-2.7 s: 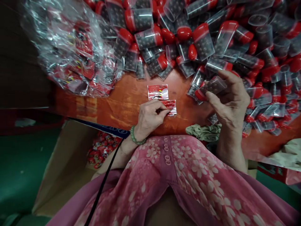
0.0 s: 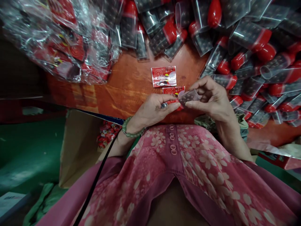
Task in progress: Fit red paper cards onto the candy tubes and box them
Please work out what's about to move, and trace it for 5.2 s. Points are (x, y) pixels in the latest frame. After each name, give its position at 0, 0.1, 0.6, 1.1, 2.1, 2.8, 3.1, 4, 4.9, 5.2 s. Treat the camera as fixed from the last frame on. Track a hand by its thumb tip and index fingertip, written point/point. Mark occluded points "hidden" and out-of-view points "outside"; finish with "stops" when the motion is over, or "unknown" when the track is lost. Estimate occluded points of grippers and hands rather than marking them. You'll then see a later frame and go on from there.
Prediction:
red-capped candy tube: (186, 99) (185, 98) (186, 100) (184, 102) (177, 102) (172, 88) (170, 88) (165, 85) (163, 88) (156, 95)
red printed card sleeve: (171, 105) (171, 104) (171, 104) (170, 105) (158, 102) (154, 78) (152, 84) (146, 76) (154, 83) (155, 94)
left hand: (182, 105)/(180, 108) (182, 104)/(180, 105) (182, 110)/(180, 104) (185, 115)/(178, 86) (165, 101)/(166, 78) (167, 90)/(170, 89) (171, 85)/(169, 85) (163, 82)/(164, 80) (158, 80)/(175, 81) (163, 97)/(174, 96)
right hand: (185, 106)/(192, 92) (187, 102)/(193, 90) (188, 103)/(193, 94) (189, 104)/(194, 95) (177, 107)/(170, 90) (168, 97)/(165, 77) (164, 99)/(167, 80) (158, 98)/(167, 81) (165, 97)/(172, 91) (162, 107)/(173, 99)

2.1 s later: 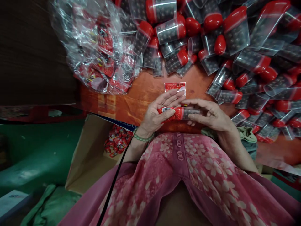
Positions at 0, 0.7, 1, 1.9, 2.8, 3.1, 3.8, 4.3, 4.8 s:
red-capped candy tube: (187, 114) (184, 101) (181, 101) (177, 99) (176, 101) (169, 106) hidden hidden hidden
red printed card sleeve: (170, 112) (168, 93) (166, 98) (162, 91) (169, 97) (169, 106) hidden hidden hidden
left hand: (177, 113)/(178, 92) (180, 104)/(181, 102) (183, 99)/(180, 99) (177, 96)/(177, 94) (174, 96)/(186, 95) (176, 109)/(184, 108) (126, 139)/(113, 136) (216, 129)/(212, 128) (192, 119)/(191, 112)
right hand: (187, 117)/(181, 103) (180, 108)/(177, 92) (175, 110)/(178, 94) (171, 110)/(178, 94) (178, 109)/(183, 103) (174, 117)/(184, 110) (225, 132)/(219, 125) (224, 128)/(224, 130) (189, 114)/(187, 108)

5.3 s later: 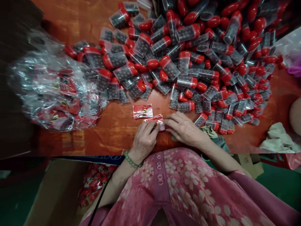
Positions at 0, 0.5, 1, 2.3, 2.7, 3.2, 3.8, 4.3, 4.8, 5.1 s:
red-capped candy tube: (186, 107) (186, 111) (186, 116) (168, 130) (167, 131) (163, 134) (160, 140) (152, 145) hidden hidden
red printed card sleeve: (155, 123) (159, 123) (158, 124) (156, 136) (160, 137) (161, 139) (160, 141) (154, 144) hidden hidden
left hand: (156, 129)/(161, 125) (160, 126)/(160, 126) (163, 130)/(160, 128) (163, 136)/(164, 136) (168, 139)/(166, 142) (170, 132)/(167, 139) (164, 132)/(165, 137) (152, 137)/(157, 138) (81, 182)/(67, 177) (158, 135)/(157, 125)
right hand: (168, 127)/(163, 123) (183, 110)/(178, 107) (191, 117)/(191, 105) (171, 129)/(166, 123) (169, 127)/(165, 122) (164, 130)/(164, 124) (159, 141)/(160, 128) (154, 146)/(151, 136) (164, 129)/(159, 125) (160, 128)/(156, 127)

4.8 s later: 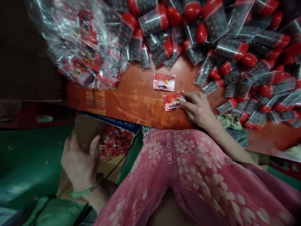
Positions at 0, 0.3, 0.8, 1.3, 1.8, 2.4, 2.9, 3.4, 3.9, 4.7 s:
red-capped candy tube: (227, 106) (227, 106) (226, 106) (218, 100) (220, 100) (205, 105) (211, 104) (200, 111) (193, 108) (191, 106)
red printed card sleeve: (174, 100) (173, 97) (178, 97) (179, 99) (179, 99) (179, 106) (182, 108) (181, 112) (176, 113) (177, 109)
left hand: (102, 136)/(91, 129) (176, 111)/(177, 100) (181, 104)/(181, 105) (181, 101)/(182, 100) (181, 102)/(179, 105) (186, 109)/(181, 109) (186, 110)/(181, 110) (182, 111)/(179, 114) (184, 118)/(184, 115) (189, 113)/(181, 117)
right hand: (182, 106)/(177, 102) (179, 104)/(174, 103) (228, 112)/(217, 104) (215, 106)/(212, 98) (214, 107)/(224, 95) (204, 112)/(202, 105) (211, 111)/(210, 102) (201, 114)/(191, 113) (195, 113)/(188, 111) (188, 114)/(189, 104)

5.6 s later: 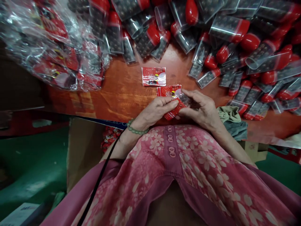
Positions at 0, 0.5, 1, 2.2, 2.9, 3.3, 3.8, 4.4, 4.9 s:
red-capped candy tube: (178, 105) (172, 110) hidden hidden hidden hidden hidden hidden hidden
red-capped candy tube: (208, 78) (208, 78) (208, 78) hidden (214, 85) (200, 99) (189, 109) (185, 106) (181, 104)
red printed card sleeve: (169, 92) (169, 92) (168, 95) (174, 94) (173, 96) (170, 103) (171, 110) (170, 111) (167, 108)
right hand: (177, 109)/(176, 93) (173, 110)/(170, 95) (173, 102)/(170, 94) (201, 82)/(192, 79) (217, 91)/(223, 71) (204, 102)/(202, 94) (195, 112)/(186, 108) (184, 109)/(179, 101) (182, 109)/(179, 99)

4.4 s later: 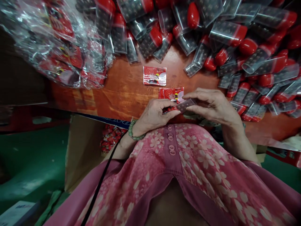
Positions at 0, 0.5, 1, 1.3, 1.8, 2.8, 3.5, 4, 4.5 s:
red-capped candy tube: (184, 105) (181, 104) (179, 107) (179, 111) (184, 116) (184, 97) (179, 96) (137, 109) hidden
red printed card sleeve: (170, 110) (168, 107) (169, 109) (169, 112) (171, 115) (177, 84) (175, 92) (135, 111) hidden
left hand: (180, 111)/(180, 109) (179, 111)/(175, 113) (181, 115)/(178, 109) (182, 118)/(181, 97) (181, 118)/(180, 116) (186, 96)/(183, 90) (186, 95)/(191, 87) (142, 112)/(147, 104) (100, 139)/(93, 139)
right hand: (184, 108)/(179, 101) (181, 108)/(179, 99) (180, 110)/(178, 104) (181, 114)/(180, 106) (185, 120)/(186, 112) (186, 109)/(191, 99) (185, 108)/(190, 100) (170, 128)/(172, 117) (208, 118)/(202, 112)

